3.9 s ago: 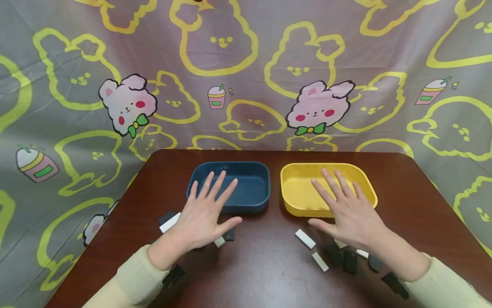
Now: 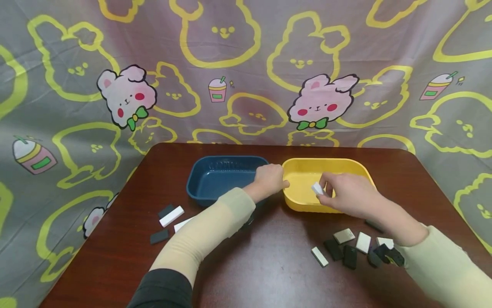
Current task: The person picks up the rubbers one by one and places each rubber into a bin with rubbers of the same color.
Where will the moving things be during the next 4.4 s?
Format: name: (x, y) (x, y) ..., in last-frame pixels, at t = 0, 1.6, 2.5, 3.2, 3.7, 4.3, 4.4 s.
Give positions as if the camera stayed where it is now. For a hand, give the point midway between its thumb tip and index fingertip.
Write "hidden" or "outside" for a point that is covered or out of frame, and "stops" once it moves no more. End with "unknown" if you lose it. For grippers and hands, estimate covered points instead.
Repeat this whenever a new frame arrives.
white rubber: (317, 189) (295, 183) (293, 180) stops
right hand: (321, 196) (297, 183) (308, 171) (334, 182) (324, 231) (315, 257) (315, 257)

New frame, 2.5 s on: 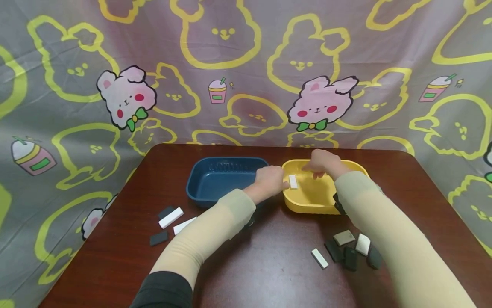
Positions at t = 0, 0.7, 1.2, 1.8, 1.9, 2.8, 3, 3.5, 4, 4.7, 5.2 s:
white rubber: (320, 258) (320, 258) (320, 258) (319, 258) (319, 258) (317, 256) (316, 249) (319, 205) (315, 185) (297, 193) (295, 196)
right hand: (308, 172) (334, 183) (324, 233) (315, 259) (315, 258) (314, 258) (314, 252) (316, 210) (313, 190) (295, 195) (296, 197)

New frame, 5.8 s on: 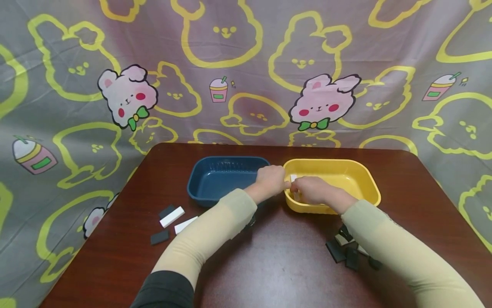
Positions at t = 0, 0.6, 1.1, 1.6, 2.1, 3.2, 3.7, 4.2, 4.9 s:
left hand: (285, 186) (286, 186) (285, 186) (283, 185) (250, 186) (235, 228) stops
right hand: (297, 197) (297, 197) (299, 193) (301, 185) (279, 187) (260, 204) stops

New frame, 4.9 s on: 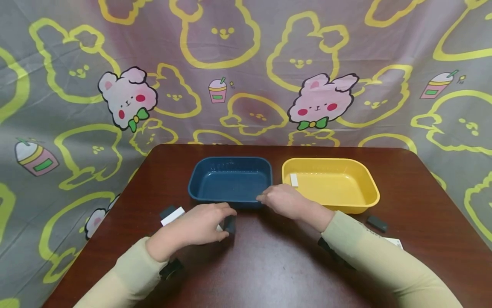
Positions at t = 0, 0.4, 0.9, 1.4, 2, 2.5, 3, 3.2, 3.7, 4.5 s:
black rubber: (229, 223) (217, 184) (214, 175) (214, 179) stops
left hand: (232, 225) (219, 186) (214, 176) (214, 178) (214, 177) (216, 172) (201, 186) (198, 205) (196, 234) (201, 235)

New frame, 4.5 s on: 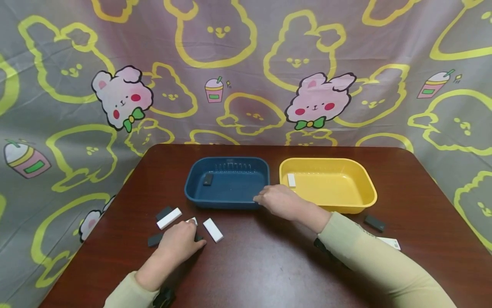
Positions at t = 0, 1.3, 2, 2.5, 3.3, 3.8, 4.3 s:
black rubber: (197, 237) (188, 199) (200, 178) (204, 189) stops
left hand: (198, 236) (193, 202) (203, 180) (206, 190) (206, 193) (207, 192) (208, 189)

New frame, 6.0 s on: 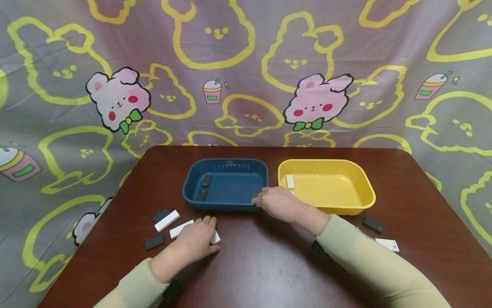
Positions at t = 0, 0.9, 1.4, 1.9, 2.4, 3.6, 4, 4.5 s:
white rubber: (214, 236) (214, 235) (219, 234) (252, 216) (289, 186) hidden hidden hidden
left hand: (215, 236) (215, 237) (221, 236) (256, 219) (292, 189) (304, 187) stops
right hand: (256, 205) (257, 205) (258, 204) (324, 181) (368, 176) (366, 187) stops

